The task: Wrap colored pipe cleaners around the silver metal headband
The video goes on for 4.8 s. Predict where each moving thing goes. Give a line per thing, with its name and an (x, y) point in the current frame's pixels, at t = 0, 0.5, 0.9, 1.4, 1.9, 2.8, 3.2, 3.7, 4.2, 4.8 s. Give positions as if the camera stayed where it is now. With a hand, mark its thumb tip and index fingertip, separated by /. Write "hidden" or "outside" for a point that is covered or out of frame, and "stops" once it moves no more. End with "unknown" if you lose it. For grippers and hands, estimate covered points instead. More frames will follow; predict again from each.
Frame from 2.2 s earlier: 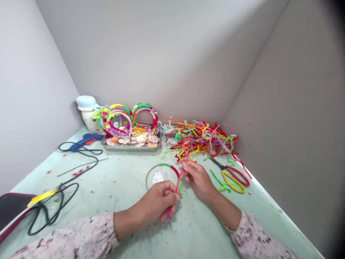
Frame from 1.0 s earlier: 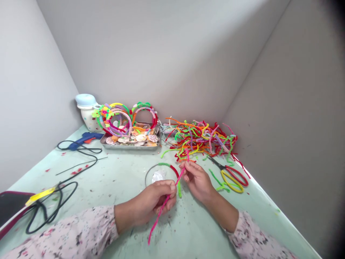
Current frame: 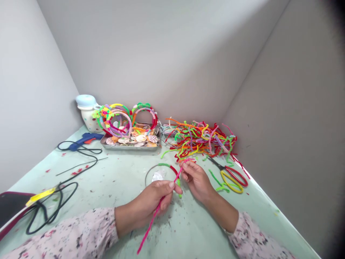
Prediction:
left hand: (174, 181)/(181, 192) (175, 183)/(181, 191) (175, 184)/(182, 193) (176, 186)/(182, 195) (177, 187)/(183, 198) (174, 189)/(181, 197) (175, 189)/(181, 199) (174, 188)/(180, 196) (176, 191)/(180, 200) (177, 193)/(181, 202)
right hand: (184, 164)/(181, 167) (186, 161)/(185, 165) (191, 159)/(193, 166) (195, 158)/(196, 164) (198, 158)/(198, 162) (191, 160)/(191, 163) (194, 158)/(197, 164) (195, 158)/(195, 161) (194, 159)/(188, 155) (192, 160)/(191, 159)

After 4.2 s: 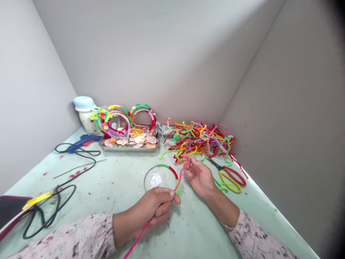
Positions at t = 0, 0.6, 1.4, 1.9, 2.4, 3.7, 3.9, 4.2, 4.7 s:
pink pipe cleaner: (162, 205) (162, 207) (162, 203) (174, 189) (177, 186) (195, 175) (196, 175) stops
left hand: (174, 193)/(179, 201) (175, 194)/(180, 204) (173, 188)/(179, 195) (172, 188)/(179, 198) (173, 189)/(179, 200) (180, 197)/(184, 209) (180, 198)/(185, 210) (179, 196)/(184, 205) (180, 199)/(184, 209)
right hand: (192, 160)/(186, 156) (190, 161)/(189, 160) (191, 161)/(193, 160) (199, 154)/(201, 157) (199, 154)/(202, 157) (212, 146)/(214, 148) (213, 147)/(215, 148) (215, 145)/(216, 146) (217, 143)/(220, 146)

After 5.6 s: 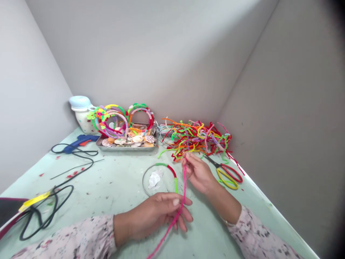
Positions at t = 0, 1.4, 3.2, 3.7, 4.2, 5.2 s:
pink pipe cleaner: (180, 212) (159, 210) (150, 198) (147, 200) (145, 197) (142, 195)
red and yellow handled scissors: (222, 170) (222, 170) (223, 165) (199, 169) (180, 174) (180, 172)
left hand: (179, 200)/(192, 205) (172, 187)/(175, 186) (164, 174)/(165, 173) (162, 172)/(164, 172) (161, 173)/(164, 167) (167, 180)/(167, 178)
right hand: (187, 154)/(186, 156) (181, 158)/(178, 161) (226, 170)/(219, 162) (198, 182)/(190, 161) (183, 183)/(174, 164) (181, 177)/(172, 163)

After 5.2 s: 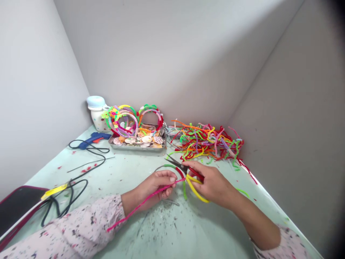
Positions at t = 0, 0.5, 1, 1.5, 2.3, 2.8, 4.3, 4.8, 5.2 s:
pink pipe cleaner: (151, 195) (163, 168) (160, 166) (156, 160) (158, 164) stops
left hand: (176, 181)/(176, 180) (174, 178)/(175, 171) (173, 171)/(172, 171) (169, 166)/(170, 168) (169, 166)/(170, 170) (169, 165)/(170, 169) (169, 167)/(172, 168) stops
right hand: (191, 180)/(182, 165) (186, 178)/(181, 166) (185, 178)/(181, 166) (188, 178)/(186, 165) (196, 185)/(185, 172) (195, 185)/(184, 172) stops

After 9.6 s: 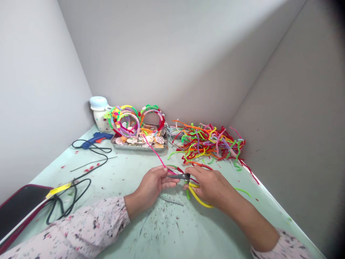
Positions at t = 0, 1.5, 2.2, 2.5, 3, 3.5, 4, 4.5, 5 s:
pink pipe cleaner: (163, 165) (164, 165) (163, 165) (163, 165) (163, 165) (162, 164) (158, 168) (156, 168) (164, 167)
red and yellow handled scissors: (192, 180) (192, 181) (193, 180) (193, 180) (193, 180) (200, 170) (198, 176) (208, 165) (193, 180)
right hand: (188, 187)/(186, 174) (187, 186)/(188, 178) (189, 186)/(188, 177) (188, 185)/(188, 175) (189, 185)/(188, 177) (194, 174)/(192, 163) (192, 178)/(189, 173) (200, 170)/(201, 155) (189, 188)/(186, 176)

